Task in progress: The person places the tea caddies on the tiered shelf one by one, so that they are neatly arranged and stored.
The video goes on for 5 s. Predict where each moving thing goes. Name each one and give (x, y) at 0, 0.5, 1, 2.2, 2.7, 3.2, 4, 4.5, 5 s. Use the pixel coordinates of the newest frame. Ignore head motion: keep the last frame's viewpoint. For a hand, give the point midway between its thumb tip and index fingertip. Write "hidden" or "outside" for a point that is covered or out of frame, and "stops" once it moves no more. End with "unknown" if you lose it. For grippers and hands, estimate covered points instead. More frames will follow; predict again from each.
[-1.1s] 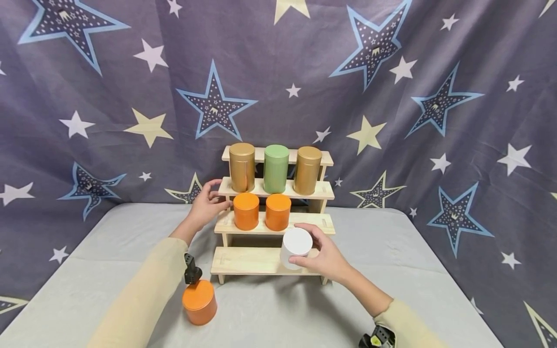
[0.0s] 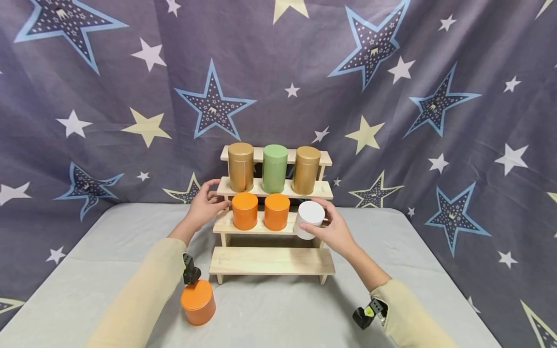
orange tea caddy: (198, 303) (198, 303) (198, 303) (198, 303) (198, 303) (198, 303) (198, 303) (199, 300) (207, 282)
left hand: (220, 191) (220, 190) (220, 191) (209, 204) (202, 232) (200, 267) (197, 294) (199, 291) (206, 274)
right hand: (302, 212) (300, 206) (299, 204) (317, 219) stops

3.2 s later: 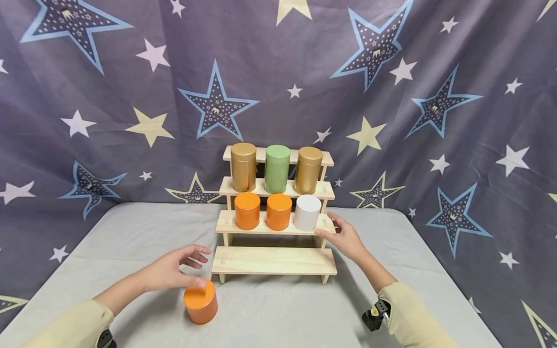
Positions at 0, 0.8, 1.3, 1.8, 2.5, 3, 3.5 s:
orange tea caddy: (201, 302) (201, 301) (201, 299) (209, 281) (225, 260) (238, 253) (244, 251)
left hand: (203, 266) (200, 292) (201, 290) (209, 273) (225, 253) (239, 247) (244, 244)

